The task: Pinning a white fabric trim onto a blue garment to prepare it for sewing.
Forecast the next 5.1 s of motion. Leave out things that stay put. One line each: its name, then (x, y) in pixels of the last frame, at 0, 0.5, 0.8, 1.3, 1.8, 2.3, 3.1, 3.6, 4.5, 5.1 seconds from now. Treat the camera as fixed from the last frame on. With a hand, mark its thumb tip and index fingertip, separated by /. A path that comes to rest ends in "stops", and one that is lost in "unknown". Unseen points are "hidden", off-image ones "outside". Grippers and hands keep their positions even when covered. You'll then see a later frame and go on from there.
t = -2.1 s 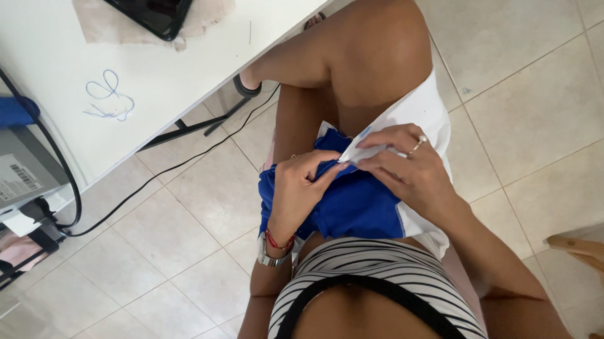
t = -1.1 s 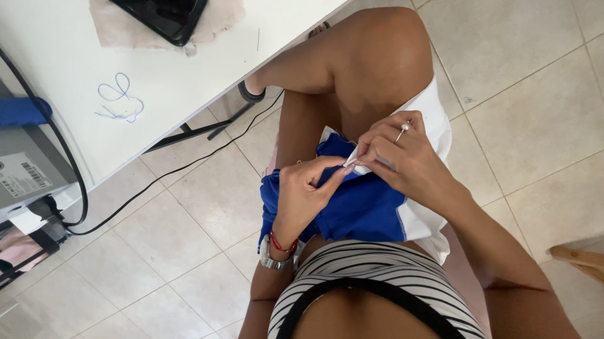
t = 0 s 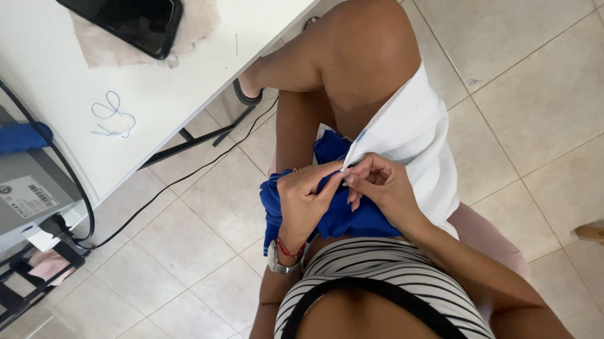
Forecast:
blue and white garment: (366, 209) (366, 210) (367, 209) (367, 210) (367, 210) (369, 204) (368, 197) (369, 191) (352, 180) (338, 171)
left hand: (346, 167)/(347, 158) (347, 175)/(349, 164) (343, 167)/(340, 162) (345, 173)/(348, 170) (344, 175)/(348, 170) (315, 162)/(334, 157) (350, 163)/(346, 154) (354, 151)/(347, 152) (347, 123)/(339, 127) (335, 120)/(331, 122)
right hand: (346, 179)/(348, 177) (347, 176)/(352, 179) (347, 177)/(349, 174) (350, 178)/(351, 178) (351, 184)/(363, 176) (335, 177)/(339, 153) (350, 154)/(356, 143) (409, 119)/(415, 102) outside outside

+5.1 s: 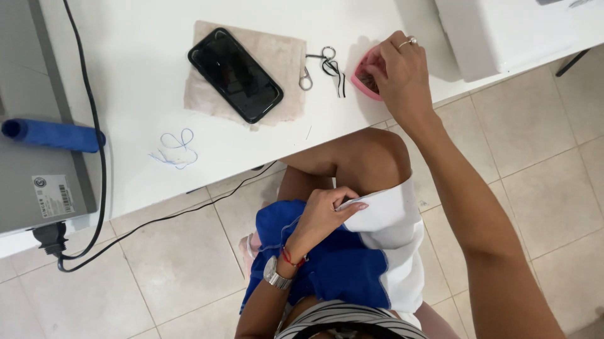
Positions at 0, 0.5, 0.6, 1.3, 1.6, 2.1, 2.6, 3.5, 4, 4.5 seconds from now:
blue and white garment: (357, 247) (359, 248) (358, 248) (357, 247) (358, 248) (365, 247) (363, 250) (374, 261) stops
sewing pin: hidden hidden hidden hidden hidden (370, 69) (394, 140) (369, 223) (367, 223) (365, 226)
left hand: (365, 205)/(357, 206) (368, 208)/(360, 208) (368, 208)/(360, 207) (367, 207)/(359, 207) (368, 207)/(360, 208) (369, 206)/(363, 206) (368, 213)/(363, 208) (370, 210)/(372, 205) (367, 213)/(368, 208) (367, 217)/(367, 210)
right hand: (373, 64)/(376, 63) (383, 60)/(382, 59) (383, 62)/(383, 61) (379, 63)/(374, 64) (380, 68)/(378, 65) (373, 72)/(374, 68) (402, 138)/(403, 137) (371, 227)/(377, 227) (372, 225)/(376, 225) (371, 228)/(386, 231)

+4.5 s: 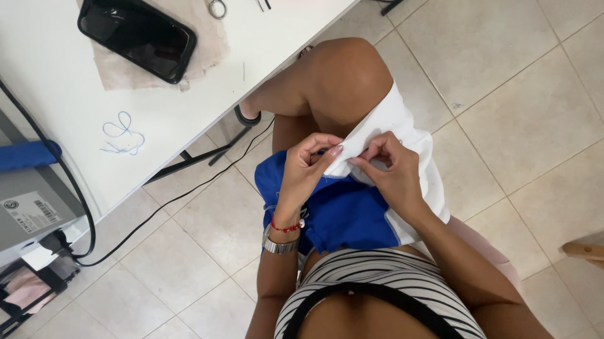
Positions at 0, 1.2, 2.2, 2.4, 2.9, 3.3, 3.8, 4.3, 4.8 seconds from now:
blue and white garment: (359, 196) (352, 199) (346, 197) (346, 194) (360, 202) (372, 221) (372, 199) (347, 185) (330, 196)
left hand: (342, 149)/(342, 141) (313, 149)/(333, 142) (300, 170)/(292, 160) (327, 169)/(314, 141) (364, 173)/(371, 179) (295, 288)/(294, 281) (275, 197)/(277, 194) (285, 156)/(282, 160) (294, 160)/(290, 161)
right hand: (352, 159)/(370, 158) (340, 171)/(349, 141) (355, 144)/(360, 127) (365, 140)/(362, 129) (395, 149)/(400, 127) (445, 151)/(444, 144) (484, 111)/(486, 100) (451, 64)/(462, 55) (306, 146)/(310, 142)

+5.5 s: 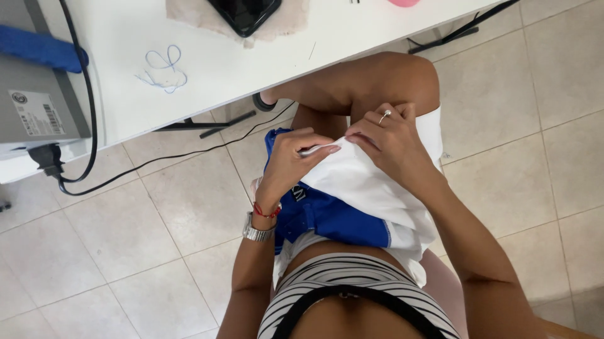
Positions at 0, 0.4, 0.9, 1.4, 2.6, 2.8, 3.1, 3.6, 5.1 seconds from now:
blue and white garment: (359, 193) (359, 191) (351, 188) (353, 189) (358, 190) (359, 193) (358, 197) (357, 197) (371, 194)
sewing pin: hidden hidden hidden outside (360, 144) (335, 156) (338, 157) (333, 155) hidden
left hand: (338, 147)/(340, 143) (336, 140)/(336, 137) (334, 139)/(335, 138) (334, 139)/(336, 138) (335, 143)/(338, 139) (335, 141)/(339, 138) (338, 140)/(340, 137) (334, 143)/(334, 137) (334, 160)/(321, 170)
right hand: (348, 138)/(351, 136) outside outside outside (366, 146)/(369, 139) (338, 163)/(342, 158) (340, 164)/(345, 159) (335, 160)/(339, 154) (448, 111)/(452, 105)

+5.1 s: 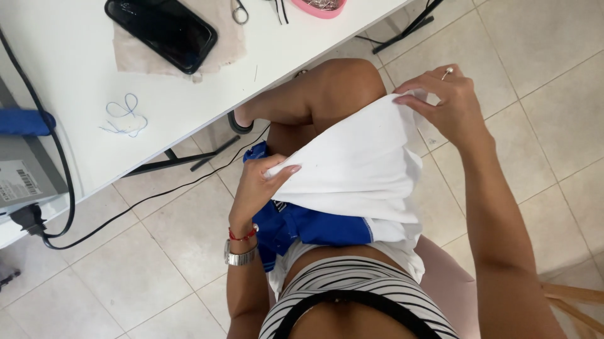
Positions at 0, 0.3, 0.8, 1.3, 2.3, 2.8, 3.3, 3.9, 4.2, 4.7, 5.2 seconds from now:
blue and white garment: (342, 193) (339, 191) (336, 185) (334, 186) (326, 188) stops
left hand: (300, 167)/(291, 179) (298, 164)/(276, 178) (296, 167)/(289, 176) (293, 166)/(291, 172) (315, 147)/(309, 142) (311, 150)/(309, 154) stops
right hand: (398, 102)/(399, 95) (401, 88)/(396, 84) (421, 114)/(430, 111) (396, 84)/(403, 82) (317, 139)/(321, 132) outside outside outside outside outside outside

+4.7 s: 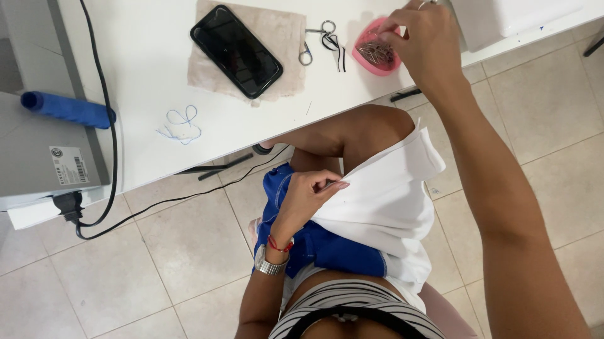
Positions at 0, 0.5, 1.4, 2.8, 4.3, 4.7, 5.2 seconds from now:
sewing pin: hidden hidden (374, 41) (346, 195) stops
right hand: (380, 33)/(379, 33) (382, 40)/(382, 34) (379, 40)/(378, 36) (352, 199)/(356, 198) (347, 199)/(348, 200) (346, 200)/(353, 201) (338, 202)/(348, 199)

